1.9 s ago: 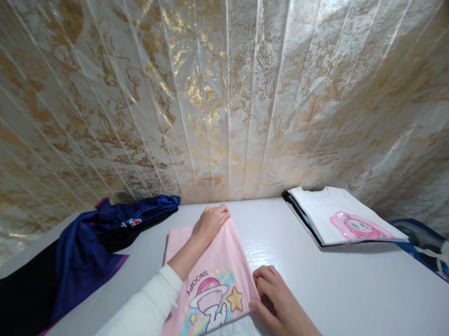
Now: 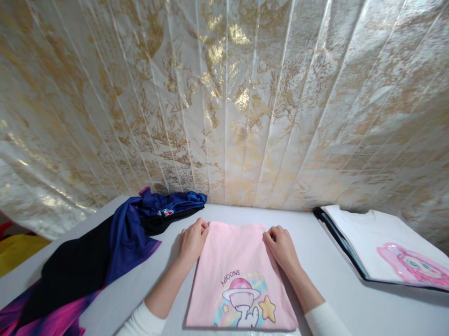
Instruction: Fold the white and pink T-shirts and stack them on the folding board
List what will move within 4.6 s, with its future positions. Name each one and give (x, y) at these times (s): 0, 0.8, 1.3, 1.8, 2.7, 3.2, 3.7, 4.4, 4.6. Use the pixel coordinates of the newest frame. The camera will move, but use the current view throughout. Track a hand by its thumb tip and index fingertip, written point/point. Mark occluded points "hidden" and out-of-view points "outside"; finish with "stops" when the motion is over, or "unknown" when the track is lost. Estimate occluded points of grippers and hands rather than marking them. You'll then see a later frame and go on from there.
pink Snoopy T-shirt: (239, 274) (236, 270) (238, 274) (233, 277) (232, 275) (232, 275) (234, 273) (260, 285) (240, 298)
left hand: (205, 229)/(206, 230) (238, 275)/(234, 249) (235, 297)/(231, 268) (240, 296)/(232, 267) (191, 286)/(193, 292) (192, 289)/(195, 300) (192, 303)/(189, 307) outside/(231, 324) outside
right hand: (268, 233)/(268, 240) (241, 251)/(245, 234) (213, 223)/(214, 223) (211, 222)/(212, 220) (212, 223)/(210, 220) (214, 225)/(208, 224) (215, 223)/(210, 218) (189, 244)/(190, 236) (210, 227)/(211, 222)

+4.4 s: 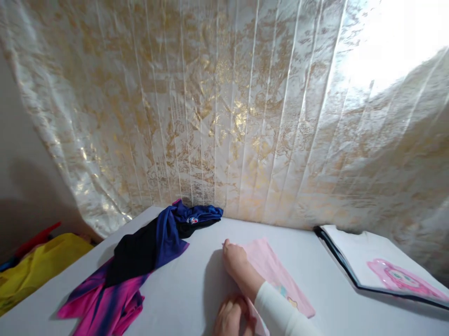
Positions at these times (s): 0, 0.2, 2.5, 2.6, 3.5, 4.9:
pink Snoopy T-shirt: (270, 277) (256, 277) (253, 291) (253, 292) (254, 296) (247, 288)
left hand: (242, 321)/(248, 309) (249, 313)/(252, 320) (280, 249)/(282, 248) stops
right hand: (214, 244)/(214, 238) (231, 230)/(232, 228) unknown

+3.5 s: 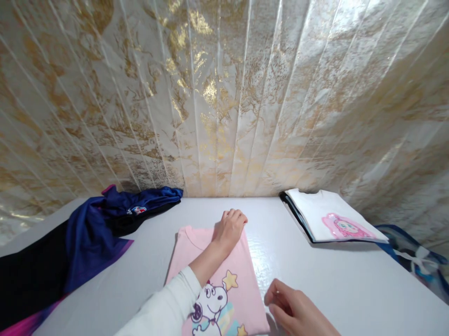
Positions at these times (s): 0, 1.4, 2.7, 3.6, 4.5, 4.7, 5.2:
pink Snoopy T-shirt: (217, 279) (203, 276) (204, 281) (211, 275) stops
right hand: (275, 308)/(270, 308) (186, 229)/(183, 226) (184, 228)/(181, 227) (228, 248)/(229, 231) (240, 223)/(239, 227) (240, 222)/(240, 227) (243, 222)/(238, 222)

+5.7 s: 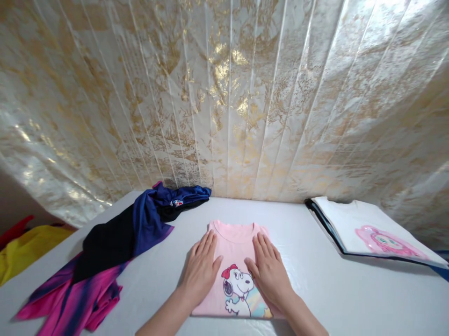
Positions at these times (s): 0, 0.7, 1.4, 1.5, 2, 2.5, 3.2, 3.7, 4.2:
pink Snoopy T-shirt: (237, 267) (237, 267) (237, 267) (237, 267) (237, 267) (237, 267) (237, 267) (242, 259) (242, 254)
left hand: (218, 255)/(216, 236) (230, 272)/(230, 251) (219, 274)/(219, 251) (214, 277)/(215, 252) (233, 234)/(229, 219) (234, 247)/(238, 231) (236, 245)/(231, 226) (211, 220)/(212, 217) (212, 217)/(213, 215)
right hand: (250, 257)/(253, 237) (237, 269)/(243, 247) (244, 268)/(252, 246) (246, 267)/(253, 246) (245, 241)/(252, 225) (245, 242)/(250, 227) (244, 243)/(250, 226) (269, 227)/(266, 222) (265, 219)/(266, 221)

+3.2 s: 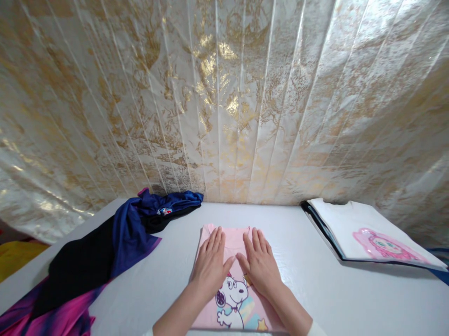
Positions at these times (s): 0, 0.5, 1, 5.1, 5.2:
pink Snoopy T-shirt: (235, 275) (235, 277) (235, 273) (228, 291) (227, 290)
left hand: (230, 258)/(224, 236) (203, 230)/(204, 226) (204, 227)/(204, 224) unknown
right hand: (239, 255)/(245, 235) (265, 235)/(262, 230) (260, 227)/(262, 229) (207, 238)/(204, 239) (207, 238)/(204, 237)

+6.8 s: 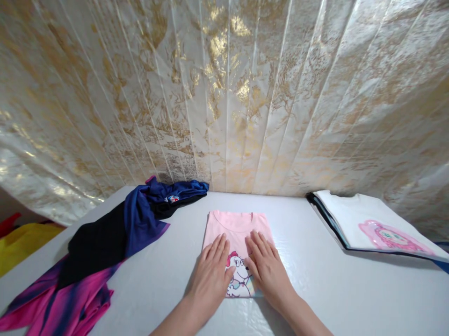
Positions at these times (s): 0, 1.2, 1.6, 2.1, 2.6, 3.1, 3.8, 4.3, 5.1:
left hand: (230, 265)/(229, 242) (279, 298)/(285, 280) (269, 287)/(274, 263) (273, 256)/(282, 241) (264, 238)/(270, 236) (272, 214)/(264, 215) (271, 217)/(266, 219) (250, 243)/(257, 227) (198, 287)/(204, 263)
right hand: (248, 258)/(246, 239) (264, 214)/(262, 216) (274, 226)/(271, 224) (291, 286)/(294, 296) (285, 283)/(290, 292) (282, 279)/(288, 288) (284, 281)/(288, 290) (271, 248)/(264, 230) (242, 234)/(234, 217)

